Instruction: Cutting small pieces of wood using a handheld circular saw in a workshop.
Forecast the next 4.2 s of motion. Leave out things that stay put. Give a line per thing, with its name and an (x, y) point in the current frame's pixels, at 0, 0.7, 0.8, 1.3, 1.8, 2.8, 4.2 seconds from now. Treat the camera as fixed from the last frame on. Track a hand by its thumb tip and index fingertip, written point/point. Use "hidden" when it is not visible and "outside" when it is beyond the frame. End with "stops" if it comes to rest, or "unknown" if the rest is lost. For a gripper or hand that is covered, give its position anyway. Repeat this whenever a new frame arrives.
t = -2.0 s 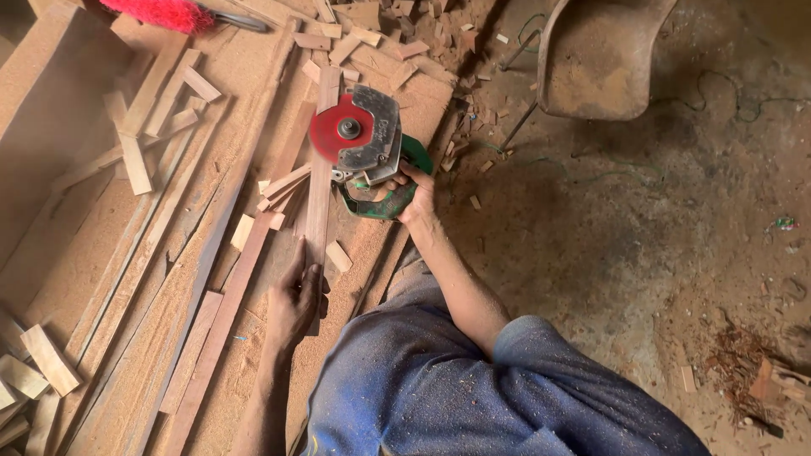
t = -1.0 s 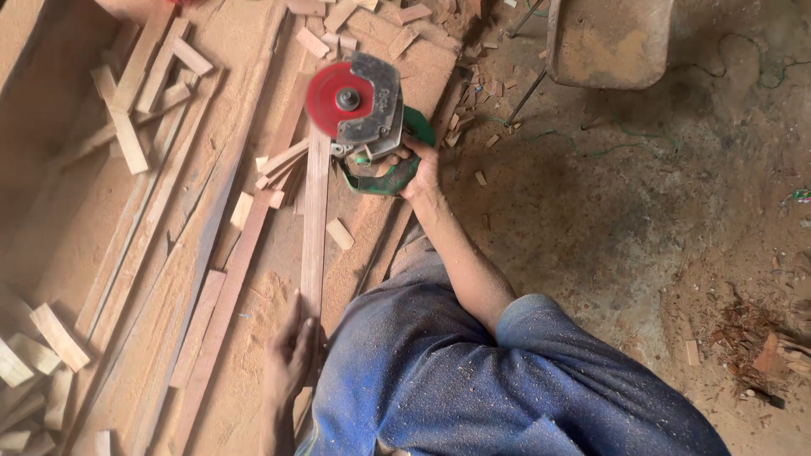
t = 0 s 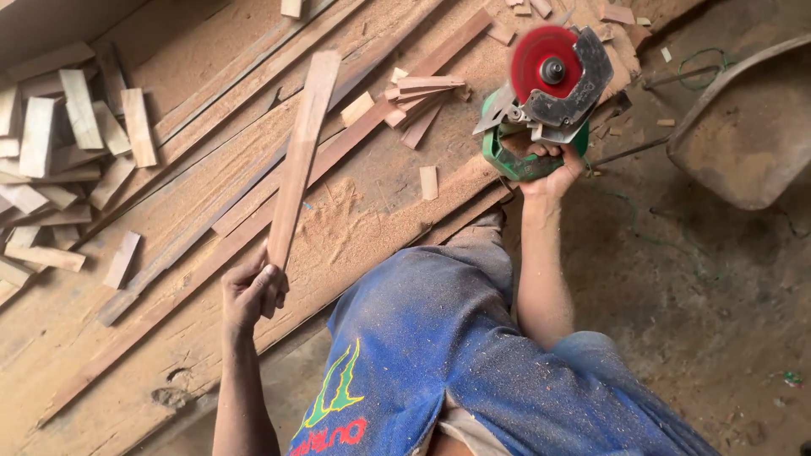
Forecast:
green circular saw with red blade: (547, 101) (484, 107) (462, 109) (440, 117) (438, 107) (545, 84) (534, 120)
pinkish wooden strip: (299, 171) (301, 145) (294, 146) (294, 157) (326, 203) (369, 161) (521, 87)
left hand: (272, 268)/(273, 243) (275, 170)/(279, 158) (273, 164)/(276, 154) (281, 160)/(288, 146) (316, 210)/(327, 198) (356, 215)/(367, 208) (499, 86)/(491, 133)
right hand: (563, 135)/(565, 135) (537, 105)/(548, 71) (506, 110)/(520, 60) (476, 115)/(480, 66) (472, 101)/(478, 62) (581, 122)/(575, 113) (553, 155)/(548, 155)

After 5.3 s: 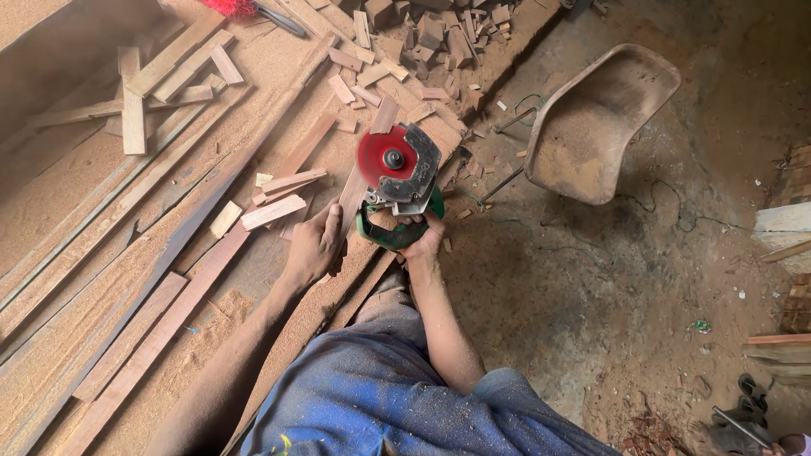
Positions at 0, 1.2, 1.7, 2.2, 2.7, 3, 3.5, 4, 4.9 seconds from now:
green circular saw with red blade: (399, 181) (395, 177) (411, 171) (408, 139) (318, 186) (304, 198) (297, 187) (413, 100) (406, 104)
pinkish wooden strip: (357, 184) (344, 227) (271, 252) (169, 247) (122, 266) (109, 278) (135, 309) (178, 312) (200, 290)
bunch of short cut wood pieces: (283, 196) (283, 196) (283, 196) (283, 196) (283, 196) (283, 196) (283, 196) (283, 196) (304, 175)
left hand: (338, 206)/(346, 196) (315, 252)/(321, 237) (239, 296)/(262, 317) (201, 246)/(200, 237) (181, 217)/(192, 225) (183, 215)/(199, 233) (230, 241)/(227, 257) (253, 255)/(236, 242) (297, 187)/(304, 165)
right hand: (425, 205)/(423, 205) (422, 199)/(421, 201) (441, 195)/(437, 193) (446, 163)/(440, 155) (348, 175)/(342, 137) (326, 188)/(322, 158) (321, 175)/(317, 148) (456, 97)/(444, 98) (452, 105)/(441, 104)

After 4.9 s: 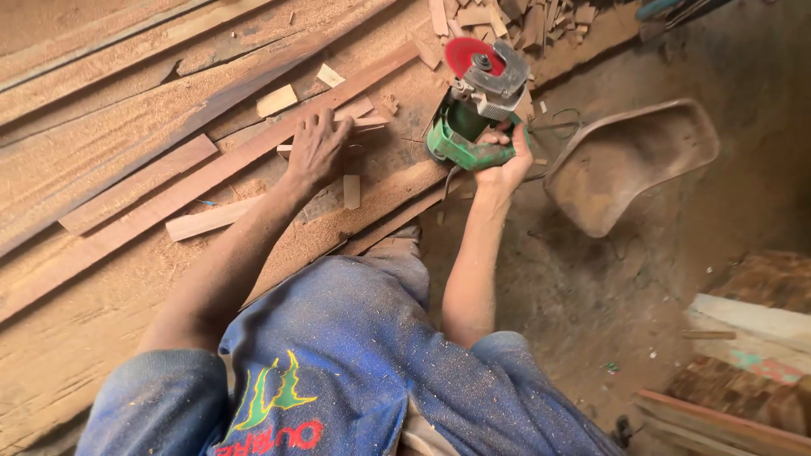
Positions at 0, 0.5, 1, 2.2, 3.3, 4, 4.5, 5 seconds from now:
green circular saw with red blade: (479, 104) (476, 102) (479, 98) (483, 99) (501, 97) (503, 98) (504, 99) (501, 93)
bunch of short cut wood pieces: (340, 127) (331, 123) (337, 123) outside outside outside outside hidden
left hand: (328, 137)/(347, 118) (331, 123)/(331, 116) (335, 155)/(334, 123) outside outside outside outside outside
right hand: (523, 125)/(514, 120) (520, 123)/(512, 119) (523, 112)/(515, 111) (534, 108)/(519, 111) (549, 109)/(537, 111) (549, 113)/(538, 114) (550, 112)/(539, 117) (545, 106)/(535, 113)

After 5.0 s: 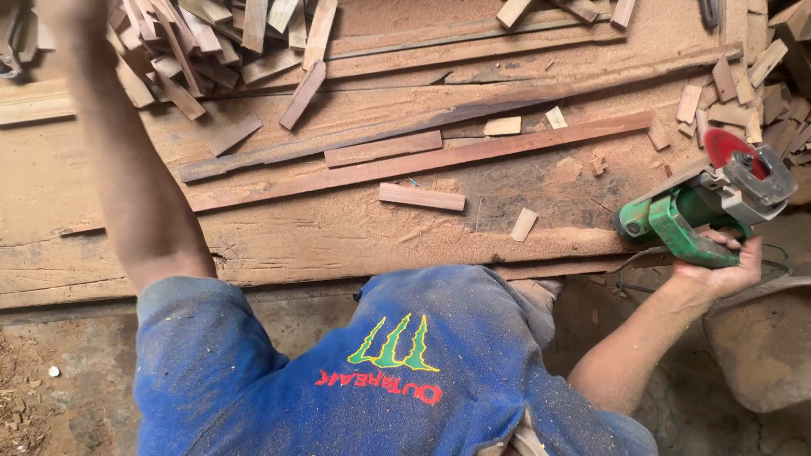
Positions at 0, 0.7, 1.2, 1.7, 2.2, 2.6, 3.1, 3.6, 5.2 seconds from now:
green circular saw with red blade: (707, 200) (706, 204) (689, 210) (713, 196) (703, 199) (703, 195) (706, 200) (704, 195) (701, 190)
long yellow-green wooden strip: (323, 54) (323, 54) (323, 54) (323, 54) (323, 54) (323, 54) (337, 59) (314, 57) (318, 20)
short pinkish-brown wood block: (302, 95) (307, 89) (317, 62) hidden hidden hidden hidden hidden hidden
left hand: outside (314, 107)/(293, 57) (307, 74)/(305, 64) (229, 78)/(206, 75) (197, 116)/(192, 107) (292, 94)/(281, 64) (283, 76)/(282, 66) (291, 63)/(279, 33) (313, 22)/(311, 33)
right hand: (762, 235)/(744, 237) (769, 240)/(750, 242) (749, 239)/(734, 238) (785, 229)/(762, 231) (777, 229)/(757, 227) (774, 232)/(749, 235) (778, 233)/(756, 236) (773, 229)/(751, 237) (767, 219)/(750, 226)

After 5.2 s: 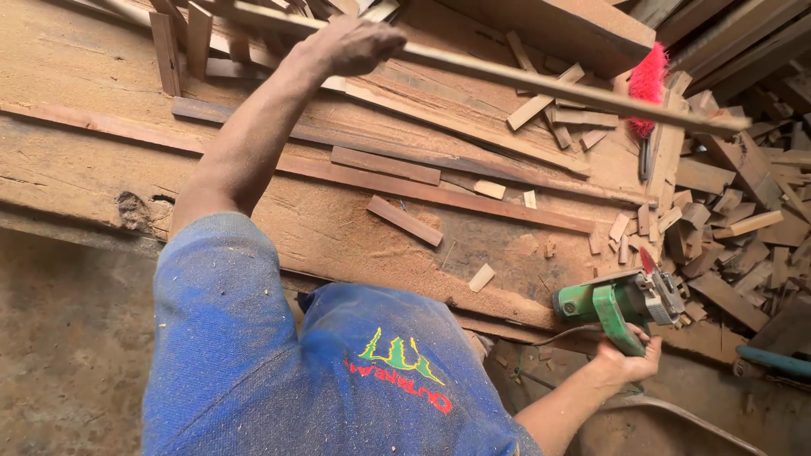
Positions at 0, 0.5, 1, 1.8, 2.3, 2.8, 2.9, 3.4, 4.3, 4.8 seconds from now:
green circular saw with red blade: (623, 301) (621, 289) (608, 311) (619, 312) (594, 314) (587, 320) (584, 319) (586, 330) (580, 328) (572, 321)
long yellow-green wooden strip: (424, 56) (472, 111) (534, 182) (384, 221) (320, 186) (276, 161) (271, 192) (312, 227) (453, 254) (559, 304)
right hand: (661, 338)/(650, 340) (651, 325)/(642, 317) (621, 356)/(619, 347) (625, 357)/(624, 346) (595, 354)/(592, 347) (580, 359)/(579, 355) (576, 359)/(576, 357) (584, 369)/(581, 363) (576, 371)/(579, 356) (569, 364)/(567, 355)

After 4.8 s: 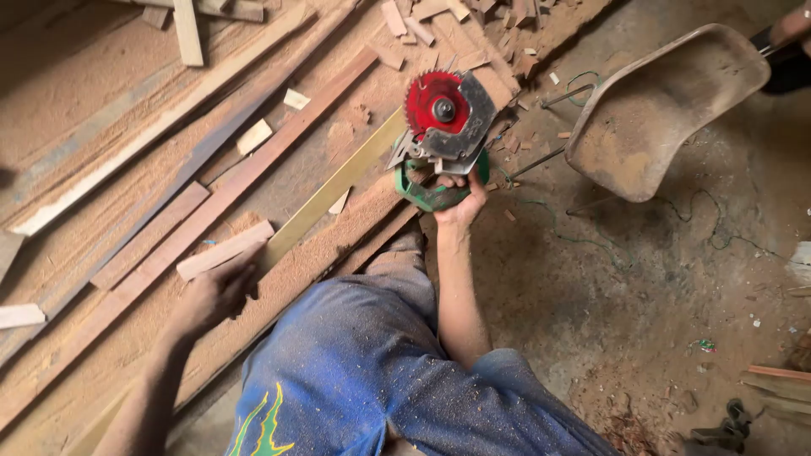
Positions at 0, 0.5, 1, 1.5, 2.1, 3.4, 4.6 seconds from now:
green circular saw with red blade: (444, 136) (447, 136) (446, 137) (441, 140) (436, 141) (431, 131) (337, 151)
long yellow-green wooden strip: (253, 263) (327, 227) (342, 207) (337, 212) (326, 233) (182, 276) (144, 276)
left hand: (254, 273)/(263, 263) (328, 224)/(335, 196) (347, 199)/(353, 171) (345, 206)/(348, 178) (330, 235)/(331, 201) (197, 270)/(207, 246) (166, 236)/(186, 213)
right hand: (476, 167)/(470, 163) (471, 169)/(466, 166) (472, 166)/(466, 163) (465, 170)/(461, 167) (462, 170)/(460, 167) (473, 151)/(469, 145) (368, 149)/(368, 113)

